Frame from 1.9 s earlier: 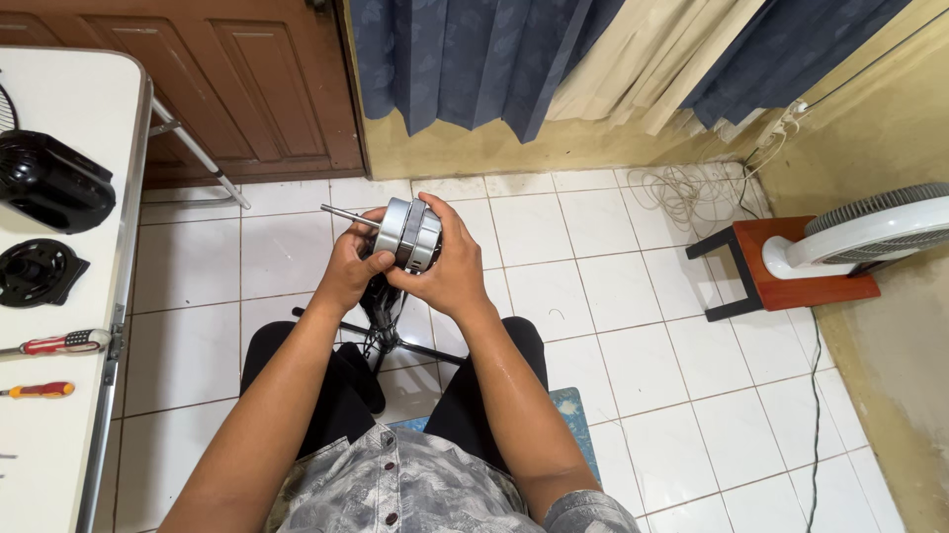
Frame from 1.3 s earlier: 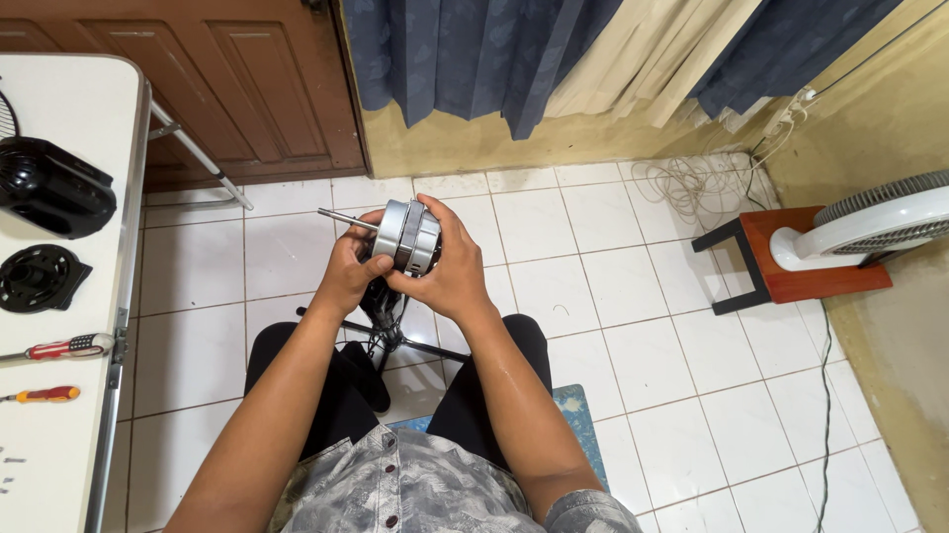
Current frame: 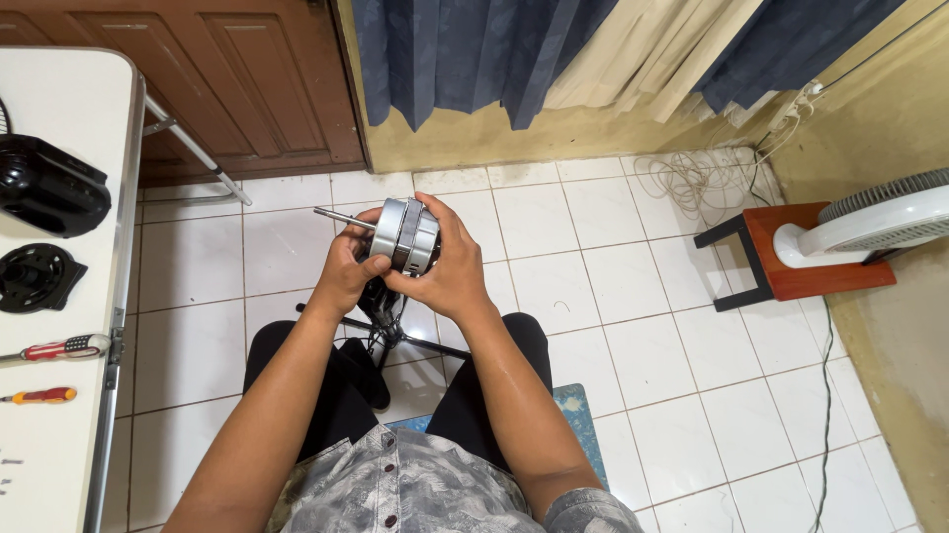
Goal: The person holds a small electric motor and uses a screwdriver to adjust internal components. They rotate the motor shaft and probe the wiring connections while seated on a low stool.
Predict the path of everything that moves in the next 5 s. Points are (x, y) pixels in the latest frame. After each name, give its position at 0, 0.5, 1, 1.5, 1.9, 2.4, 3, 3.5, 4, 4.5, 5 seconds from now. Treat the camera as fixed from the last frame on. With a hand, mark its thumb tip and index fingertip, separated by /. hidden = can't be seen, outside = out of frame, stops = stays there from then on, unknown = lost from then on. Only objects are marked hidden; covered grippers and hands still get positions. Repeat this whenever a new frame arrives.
left hand: (385, 262)/(391, 217) (388, 263)/(390, 216) (389, 264)/(391, 216) (390, 265)/(392, 214) (389, 264)/(393, 215) (388, 263)/(392, 214) (388, 261)/(390, 213) (391, 261)/(393, 212) (387, 257)/(391, 209) (372, 230)/(371, 206) (391, 210)/(388, 192)

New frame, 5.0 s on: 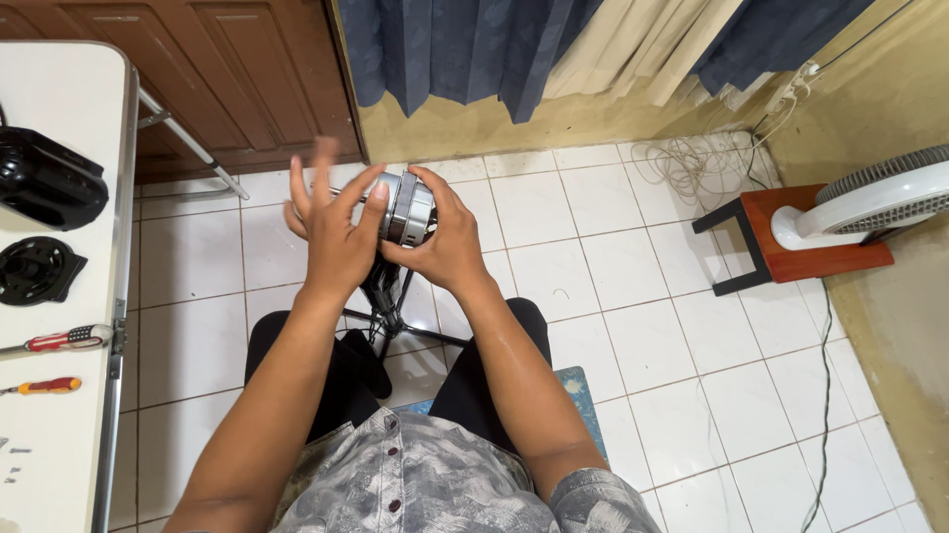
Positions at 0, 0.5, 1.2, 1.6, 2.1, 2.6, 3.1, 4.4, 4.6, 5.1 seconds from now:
silver electric fan motor: (405, 207) (403, 204) (397, 204) (395, 198) (396, 195) (397, 200) (395, 202) (386, 183) stops
left hand: (385, 190)/(382, 173) (386, 180)/(398, 164) (370, 200)/(375, 178) (361, 197)/(383, 175) (354, 200)/(379, 175) (357, 204)/(381, 175) (343, 195)/(388, 203) (362, 161)/(393, 169) stops
right hand: (385, 240)/(412, 167) (379, 242)/(410, 164) (374, 247)/(405, 164) (391, 227)/(417, 166) (384, 216)/(414, 166) (398, 207)/(415, 165) (382, 239)/(426, 181) (359, 215)/(412, 169) stops

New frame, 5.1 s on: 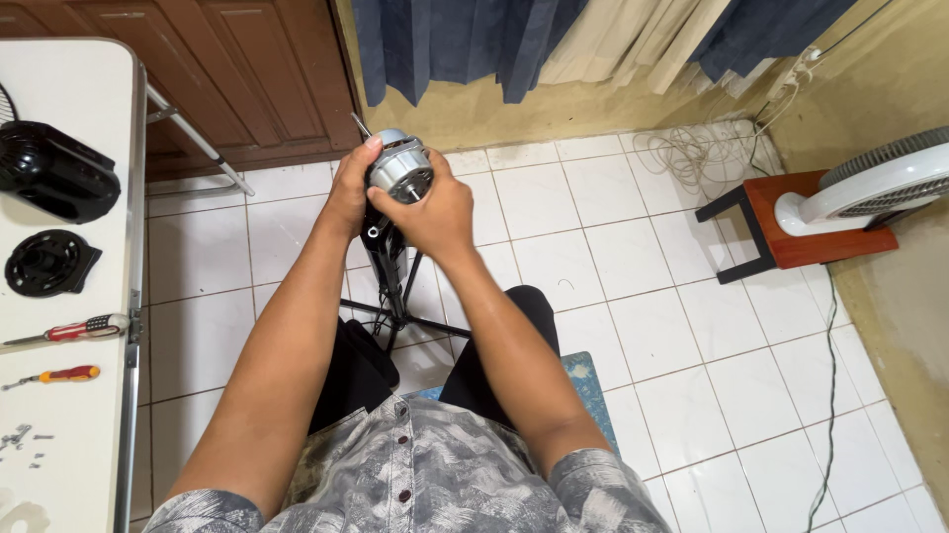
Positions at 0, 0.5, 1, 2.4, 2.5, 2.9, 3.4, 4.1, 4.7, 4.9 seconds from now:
left hand: (372, 140)/(405, 148) (377, 145)/(395, 135) (383, 142)/(402, 142) (391, 217)/(372, 159) (382, 212)/(362, 161) (361, 179)/(366, 137) (380, 177)/(370, 144) (379, 205)/(386, 143) (391, 201)/(386, 132) (390, 202)/(389, 134)
right hand: (373, 194)/(418, 151) (398, 191)/(415, 133) (391, 193)/(417, 147) (413, 201)/(422, 129) (418, 199)/(429, 136) (424, 180)/(430, 151) (408, 204)/(426, 171) (387, 220)/(406, 138) (403, 205)/(409, 135) (399, 203)/(408, 134)

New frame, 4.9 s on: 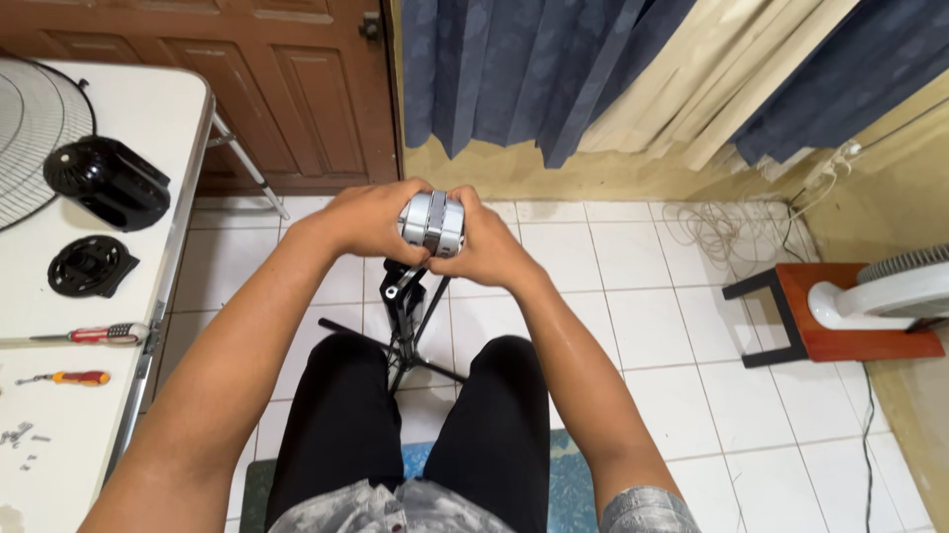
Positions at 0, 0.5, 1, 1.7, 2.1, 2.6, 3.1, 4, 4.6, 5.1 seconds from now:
silver electric fan motor: (433, 222) (427, 224) (424, 229) (423, 227) (422, 225) (422, 231) (421, 229) (405, 220) (404, 224) (399, 215)
left hand: (420, 263)/(428, 199) (420, 260)/(436, 209) (411, 263)/(429, 210) (410, 263)/(430, 205) (416, 260)/(428, 201) (414, 263)/(433, 204) (414, 262)/(433, 206) (392, 257)/(422, 194) (408, 248)/(410, 187) (376, 216)/(388, 182)
right hand: (428, 265)/(446, 202) (428, 264)/(444, 200) (418, 267)/(438, 202) (415, 269)/(439, 191) (416, 267)/(440, 199) (412, 275)/(443, 207) (413, 273)/(441, 212) (423, 266)/(440, 219) (411, 275)/(434, 252) (393, 273)/(409, 248)

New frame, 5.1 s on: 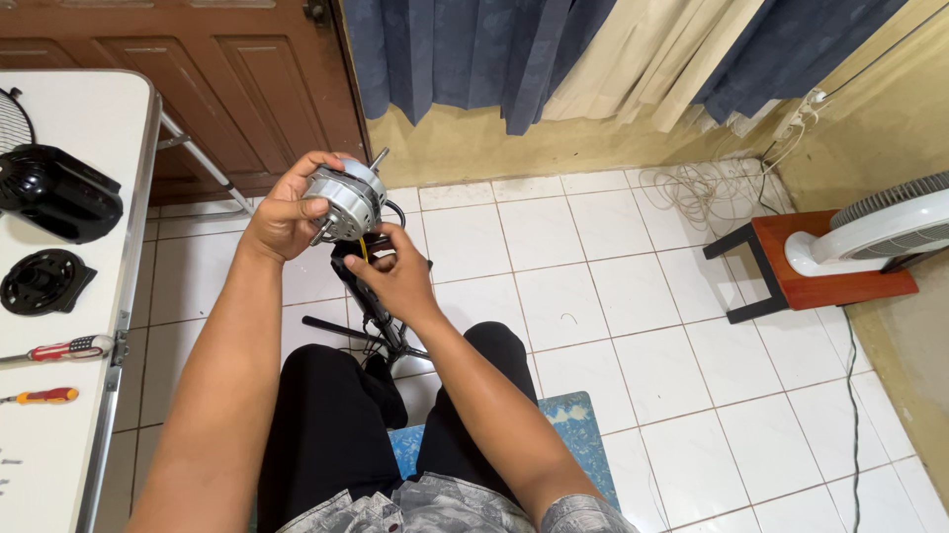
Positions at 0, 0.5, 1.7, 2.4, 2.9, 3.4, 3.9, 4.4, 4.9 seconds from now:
silver electric fan motor: (346, 200) (346, 197) (395, 189) (631, 270) (631, 270) (631, 270) (631, 270) (303, 216) (326, 220)
red and white handled screwdriver: (55, 351) (55, 351) (55, 351) (55, 351) (265, 252) (313, 253) (370, 296) (422, 297) (440, 273)
left hand: (322, 203)/(334, 166) (326, 202)/(335, 162) (322, 244)/(308, 207) (177, 332)/(169, 316) (244, 310)/(241, 294) (264, 288)/(261, 273) (290, 268)/(287, 248) (331, 208)/(302, 179) (332, 241)/(348, 193)
right hand: (353, 263)/(369, 235) (373, 240)/(374, 232) (388, 197)/(412, 156) (218, 297)/(208, 289) (274, 276)/(273, 236) (317, 272)/(323, 253) (362, 314)/(367, 286) (419, 312)/(423, 298) (435, 281)/(441, 268)

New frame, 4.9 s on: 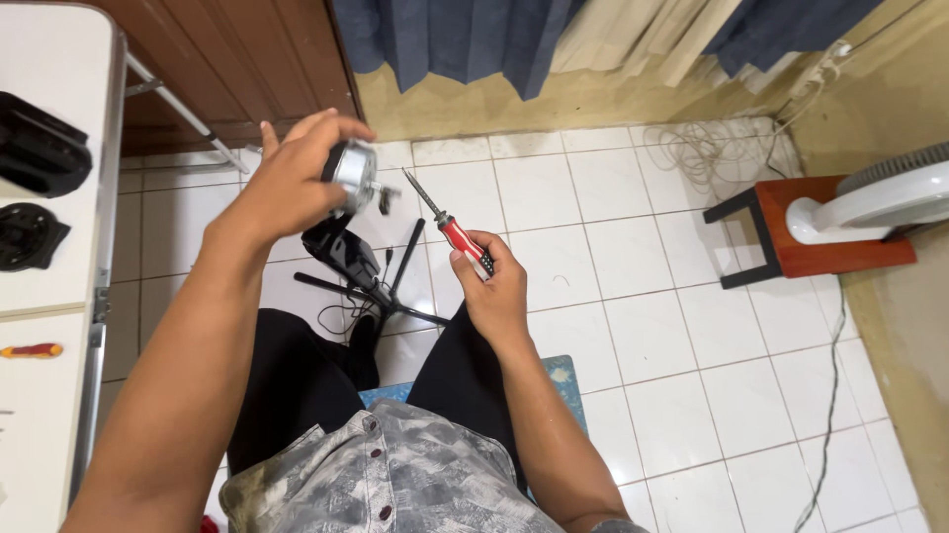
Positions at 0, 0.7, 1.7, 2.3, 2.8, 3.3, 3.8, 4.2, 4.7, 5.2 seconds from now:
silver electric fan motor: (342, 175) (354, 183) (359, 171) (359, 172) (360, 168) (362, 170) (358, 165) stops
red and white handled screwdriver: (460, 240) (456, 270) (416, 279) (407, 276) (406, 275) (412, 271) (397, 271) (382, 276) stops
left hand: (348, 199)/(367, 148) (388, 182)/(384, 157) (374, 172)/(380, 155) (379, 171)/(381, 152) (381, 169)/(383, 149) (384, 168)/(387, 148) (379, 169)/(382, 135) (383, 168)/(382, 137) (377, 165)/(381, 138) (376, 161)/(378, 135)
right hand: (454, 248)/(461, 235) (454, 281)/(458, 272) (410, 287)/(414, 273) (402, 284)/(405, 271) (400, 285)/(403, 273) (405, 277)/(408, 267) (402, 278)/(391, 265) (384, 278)/(378, 275) (389, 274)/(372, 275) (384, 263)/(373, 273)

